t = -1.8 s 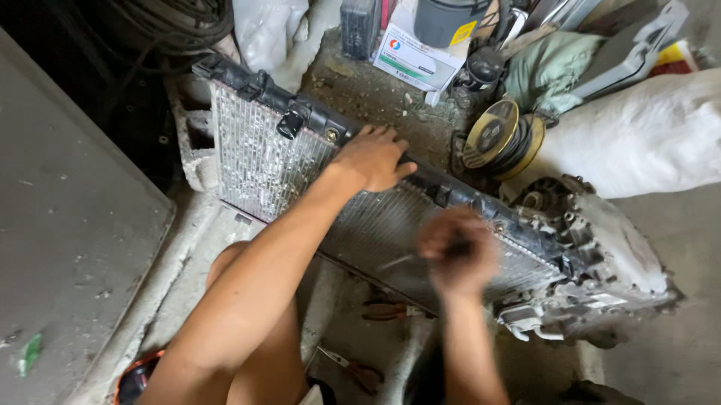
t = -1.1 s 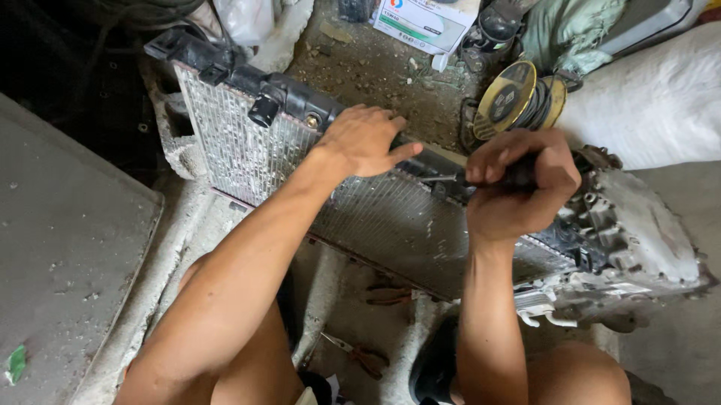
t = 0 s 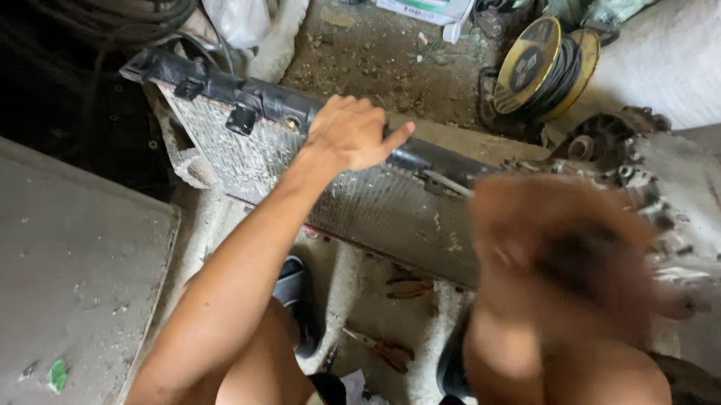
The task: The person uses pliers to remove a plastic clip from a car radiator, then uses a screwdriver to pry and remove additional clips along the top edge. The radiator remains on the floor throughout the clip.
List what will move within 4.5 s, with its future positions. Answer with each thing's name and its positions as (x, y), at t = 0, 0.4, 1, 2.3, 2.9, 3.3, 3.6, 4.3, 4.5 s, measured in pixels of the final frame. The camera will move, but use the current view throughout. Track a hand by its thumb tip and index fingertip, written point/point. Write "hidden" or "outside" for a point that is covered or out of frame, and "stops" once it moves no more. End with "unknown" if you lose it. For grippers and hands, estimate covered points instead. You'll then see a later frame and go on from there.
screwdriver with black and red handle: (507, 219) (473, 154) (467, 160) (518, 85) (474, 161) (488, 159) (479, 186) (510, 127) (500, 133)
car radiator with black plastic tank: (366, 191) (364, 194) (365, 198) (380, 197) (376, 206) stops
left hand: (410, 129)/(369, 145) (413, 127)/(377, 138) (418, 131)/(383, 138) (435, 129)/(396, 132) (434, 135)/(397, 144) (434, 136)/(394, 145) (434, 135)/(395, 146) (435, 141)/(395, 156) (438, 140)/(397, 149)
right hand: (597, 201)/(490, 208) (584, 131)/(490, 163) (548, 134)/(474, 167) (622, 5)/(533, 66) (667, 76)/(547, 129) (595, 88)/(518, 134) (572, 158)/(504, 182) (653, 36)/(560, 72) (612, 21)/(539, 77)

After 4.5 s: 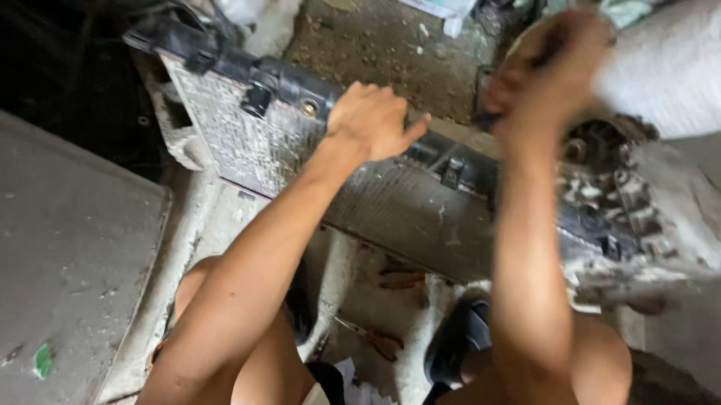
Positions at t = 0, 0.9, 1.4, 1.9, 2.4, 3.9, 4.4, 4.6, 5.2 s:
screwdriver with black and red handle: (493, 113) (482, 156) (488, 128) (485, 107) (483, 96) (489, 139) (477, 111) (477, 105) (475, 97)
left hand: (431, 119)/(389, 128) (444, 189)/(416, 142) (448, 169)/(420, 136) (449, 157)/(437, 125) (451, 154)/(437, 119) (439, 170)/(424, 131) (440, 159)/(431, 124) (442, 157)/(432, 125) (444, 155)/(431, 122)
right hand: (608, 2)/(534, 58) (569, 115)/(502, 145) (606, 59)/(531, 94) (606, 9)/(536, 50) outside/(535, 25) (605, 73)/(530, 98) (576, 11)/(521, 51) outside/(519, 47) outside/(513, 37)

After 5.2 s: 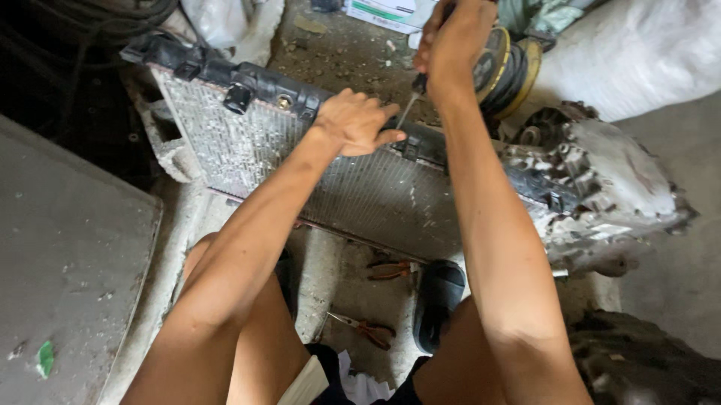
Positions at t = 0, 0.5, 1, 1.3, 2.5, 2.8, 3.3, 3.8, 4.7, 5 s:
screwdriver with black and red handle: (421, 81) (413, 94) (437, 91) (421, 92) (432, 85) (435, 84) (416, 97) (412, 93) (416, 84) (416, 84)
left hand: (404, 137)/(392, 112) (402, 143)/(394, 112) (408, 146)/(398, 115) (405, 141)/(396, 113) (402, 140)/(394, 117) (405, 140)/(396, 117) (399, 147)/(390, 124) (397, 150)/(389, 124) (402, 142)/(391, 124) (401, 142)/(391, 125)
right hand: outside/(444, 28) (446, 3)/(429, 48) outside/(474, 19) outside/(441, 39) unknown

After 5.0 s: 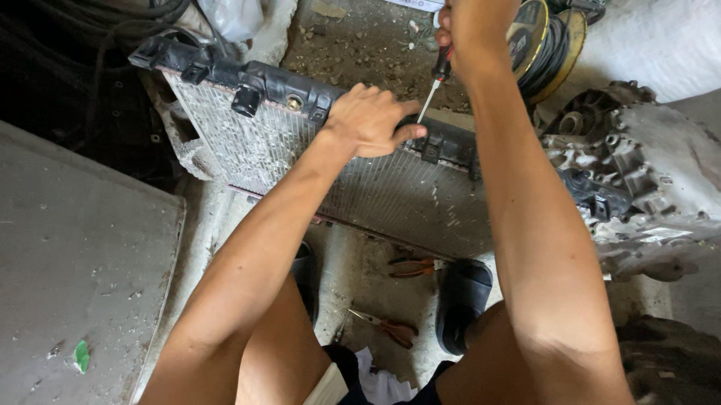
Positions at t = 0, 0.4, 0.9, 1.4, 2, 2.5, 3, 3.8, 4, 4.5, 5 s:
screwdriver with black and red handle: (442, 65) (498, 29) (507, 18) (437, 80) (434, 125) (455, 91) (454, 73) (447, 91) (439, 99) (449, 82) (451, 69)
left hand: (424, 131)/(414, 112) (411, 157)/(406, 120) (387, 147)/(403, 119) (389, 152)/(401, 119) (421, 154)/(416, 114) (432, 139)/(419, 112) (434, 133)/(417, 113) (434, 147)/(412, 121) (431, 150)/(414, 123) (433, 147)/(418, 120) (432, 141)/(414, 116)
right hand: outside outside outside outside/(433, 51) (451, 53)/(438, 80) outside/(500, 25) outside outside/(486, 41) outside/(471, 45) outside/(481, 17) outside

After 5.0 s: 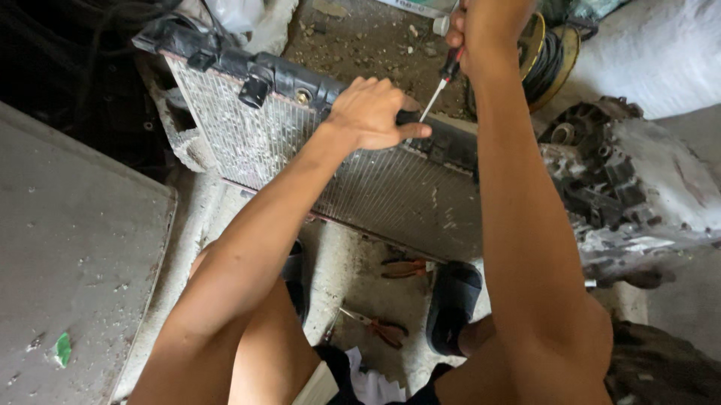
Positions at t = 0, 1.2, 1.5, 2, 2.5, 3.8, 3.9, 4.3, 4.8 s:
screwdriver with black and red handle: (451, 68) (451, 92) (456, 83) (441, 83) (448, 102) (446, 111) (436, 118) (425, 125) (429, 153)
car radiator with black plastic tank: (366, 178) (365, 179) (365, 178) (368, 184) (374, 187) (368, 195) (366, 195) (366, 198) (365, 203)
left hand: (431, 136)/(414, 111) (428, 145)/(411, 115) (428, 144)/(408, 116) (418, 142)/(399, 118) (420, 150)/(401, 120) (409, 142)/(393, 124) (404, 144)/(390, 125) (398, 171)/(385, 136) (402, 176)/(385, 136)
right hand: outside outside/(479, 29) outside/(487, 17) outside/(468, 8) outside/(469, 41) (495, 17)/(475, 62) (482, 25)/(460, 68) (433, 57)/(413, 97) (454, 84)/(430, 125)

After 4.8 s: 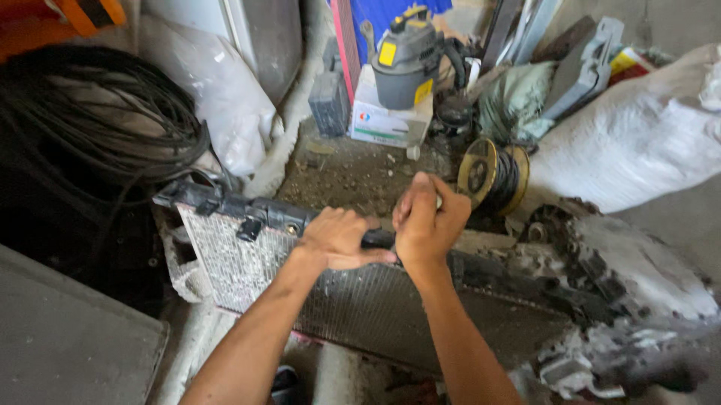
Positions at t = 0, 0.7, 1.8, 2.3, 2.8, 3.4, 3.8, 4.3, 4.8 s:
screwdriver with black and red handle: (412, 234) (411, 224) (420, 223) (414, 232) (414, 209) (422, 205) (411, 212) (411, 203) (413, 199)
car radiator with black plastic tank: (363, 295) (359, 304) stops
left hand: (395, 263)/(376, 231) (398, 258)/(382, 232) (401, 262)/(384, 231) (399, 263)/(383, 233) (400, 250)/(384, 232) (401, 247)/(381, 232) (398, 254)/(382, 228) (399, 247)/(380, 227) (400, 245)/(381, 226)
right hand: (422, 176)/(409, 211) (442, 151)/(428, 185) (444, 157)/(437, 190) (440, 174)/(428, 208) (436, 134)/(431, 161) (449, 138)/(441, 160) (425, 143)/(414, 169) (430, 131)/(425, 154) (429, 124)/(426, 147)

